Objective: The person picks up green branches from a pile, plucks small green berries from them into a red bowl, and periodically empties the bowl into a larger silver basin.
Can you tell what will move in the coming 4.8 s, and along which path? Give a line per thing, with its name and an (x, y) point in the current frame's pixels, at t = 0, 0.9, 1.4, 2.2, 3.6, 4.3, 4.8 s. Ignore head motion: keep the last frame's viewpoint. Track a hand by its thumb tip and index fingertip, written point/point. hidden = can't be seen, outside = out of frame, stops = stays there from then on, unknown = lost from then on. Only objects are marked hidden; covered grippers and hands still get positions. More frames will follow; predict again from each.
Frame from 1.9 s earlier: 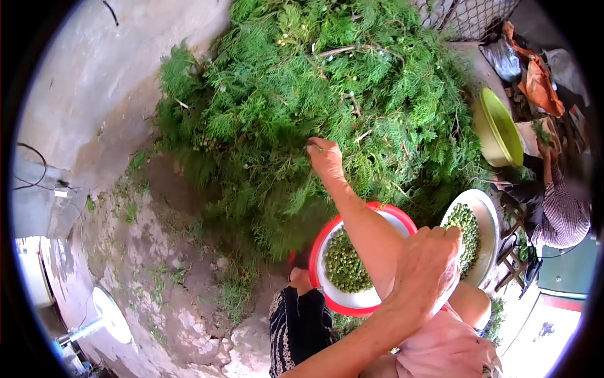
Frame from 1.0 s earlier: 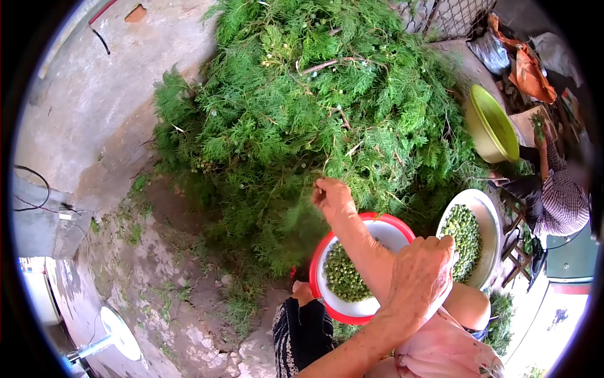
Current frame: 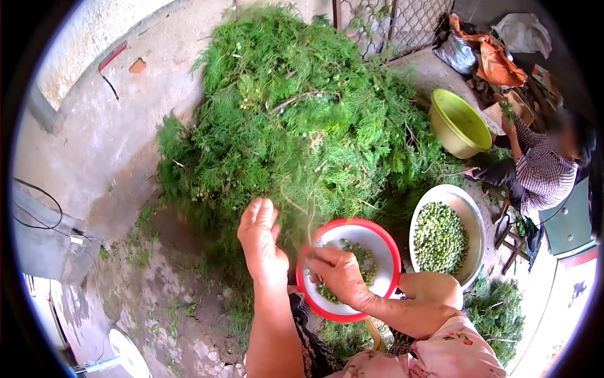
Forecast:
green cypress branch with berries: (302, 184) (359, 197) (392, 203) (401, 209) (393, 206) (387, 215) (373, 211)
left hand: (265, 200)/(261, 199) (353, 198)/(352, 191) (384, 215)/(380, 205) (397, 223)/(401, 204) (386, 226)/(385, 214) (380, 232)/(381, 228) (363, 230)/(373, 218)
right hand: (313, 263)/(309, 261) (364, 279)/(363, 277) (391, 215)/(396, 202) (410, 206)/(406, 204) (407, 211)/(407, 213) (392, 226)/(394, 216) (404, 226)/(401, 222)

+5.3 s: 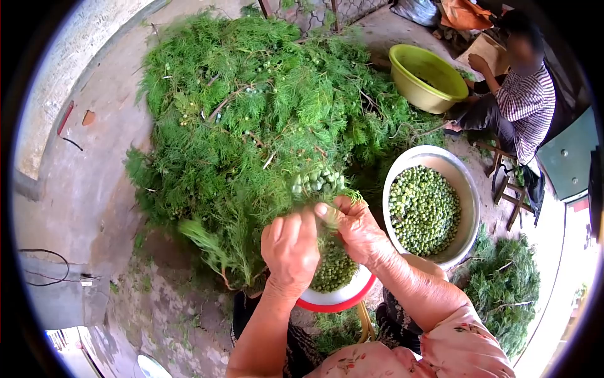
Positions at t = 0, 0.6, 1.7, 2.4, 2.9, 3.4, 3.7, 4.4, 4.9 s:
green cypress branch with berries: (302, 200) (309, 193) (260, 201) (269, 181) (279, 187) (277, 190) (289, 192) (290, 189) (280, 194)
left hand: (307, 223)/(307, 206) (313, 223)/(315, 226) (268, 199)/(258, 196) (284, 207)/(281, 201) (293, 210)/(291, 204) (284, 208)/(269, 204) (292, 208)/(295, 211) (282, 207)/(280, 218) (274, 206)/(274, 218)
right hand: (319, 206)/(319, 215) (335, 190)/(332, 183) (306, 223)/(299, 230) (309, 229)/(310, 221) (312, 239)/(305, 229) (307, 241)/(308, 232) (306, 242)/(301, 239) (302, 236)/(299, 242) (319, 224)/(310, 240)

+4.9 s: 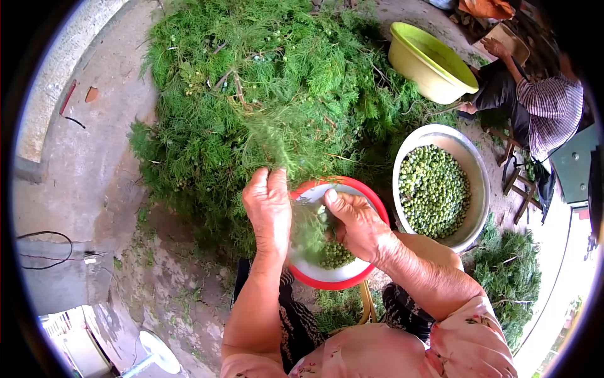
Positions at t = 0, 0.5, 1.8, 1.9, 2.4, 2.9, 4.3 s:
green cypress branch with berries: (285, 159) (277, 159) (263, 184) (269, 185) (297, 181) (322, 193) (315, 185)
left hand: (278, 172)/(277, 185) (271, 171)/(272, 181) (240, 174)/(247, 170) (245, 174)/(253, 171) (280, 170)/(285, 172) (300, 184)/(297, 175) (315, 186)/(316, 184)
right hand: (326, 193)/(315, 210) (306, 220)/(308, 208) (323, 236)/(323, 217) (323, 225)/(326, 199) (321, 211)/(316, 195) (343, 186)/(331, 182) (317, 208)/(330, 172)

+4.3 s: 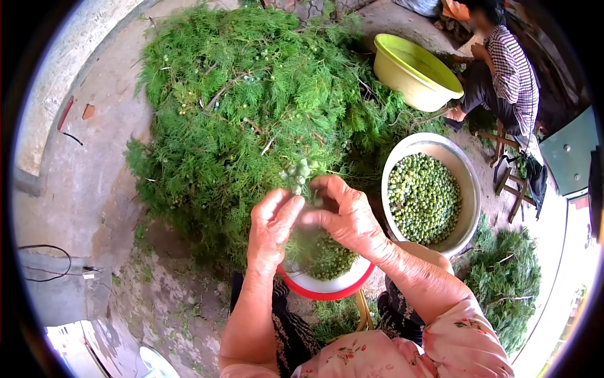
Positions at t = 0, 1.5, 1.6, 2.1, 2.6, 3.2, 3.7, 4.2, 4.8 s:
green cypress branch with berries: (300, 198) (305, 208) (305, 209) (294, 208) (301, 207) (309, 212) (294, 214) (303, 218) (317, 242)
left hand: (300, 199)/(301, 197) (308, 209)/(303, 204) (310, 210)/(304, 204) (285, 198)/(283, 190) (291, 198)/(289, 192) (310, 211)/(311, 204) (284, 206)/(282, 195) (301, 216)/(301, 205) (326, 228)/(324, 222)
right hand: (303, 220)/(315, 185) (311, 213)/(306, 191) (312, 209)/(308, 192) (330, 216)/(322, 203) (327, 198)/(323, 190) (324, 186)/(317, 189) (332, 205)/(323, 192) (321, 218)/(329, 178) (317, 183)/(321, 202)

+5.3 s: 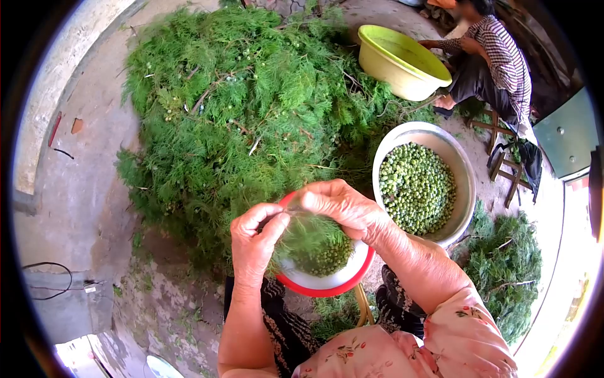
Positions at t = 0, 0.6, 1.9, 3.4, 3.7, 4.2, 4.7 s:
green cypress branch with berries: (304, 232) (295, 228) (309, 241) (257, 237) (240, 232) (242, 223) (337, 187)
left hand: (284, 217)/(284, 212) (286, 220)/(286, 213) (290, 228)/(286, 220) (230, 217)/(233, 218) (196, 215)/(210, 220) (193, 208)/(206, 229) (213, 205)/(223, 196)
right hand: (298, 205)/(288, 203) (304, 228)/(306, 226) (324, 243)/(331, 254) (325, 233)/(327, 221) (323, 249)/(322, 243) (340, 241)/(336, 223) (360, 219)/(353, 221)

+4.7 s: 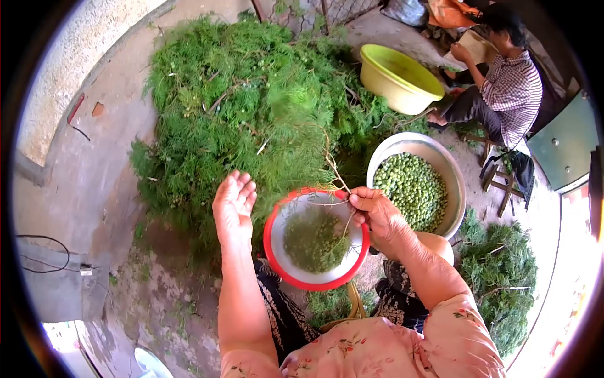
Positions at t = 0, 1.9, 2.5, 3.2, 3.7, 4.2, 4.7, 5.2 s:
green cypress branch with berries: (332, 170) (537, 272) hidden hidden hidden hidden hidden hidden
left hand: (229, 177)/(237, 174) (306, 236)/(311, 230) (285, 234)/(285, 224) (241, 185)/(244, 180) (228, 188)/(229, 181) (231, 188)/(232, 181) (221, 183)/(222, 178) (176, 193)/(177, 189)
right hand: (351, 198)/(345, 200) (528, 290)/(523, 287) (479, 240)/(476, 233) (342, 214)/(340, 214) (327, 214)/(334, 207) (303, 255)/(303, 247) (319, 265)/(319, 262) (278, 194)/(277, 188)

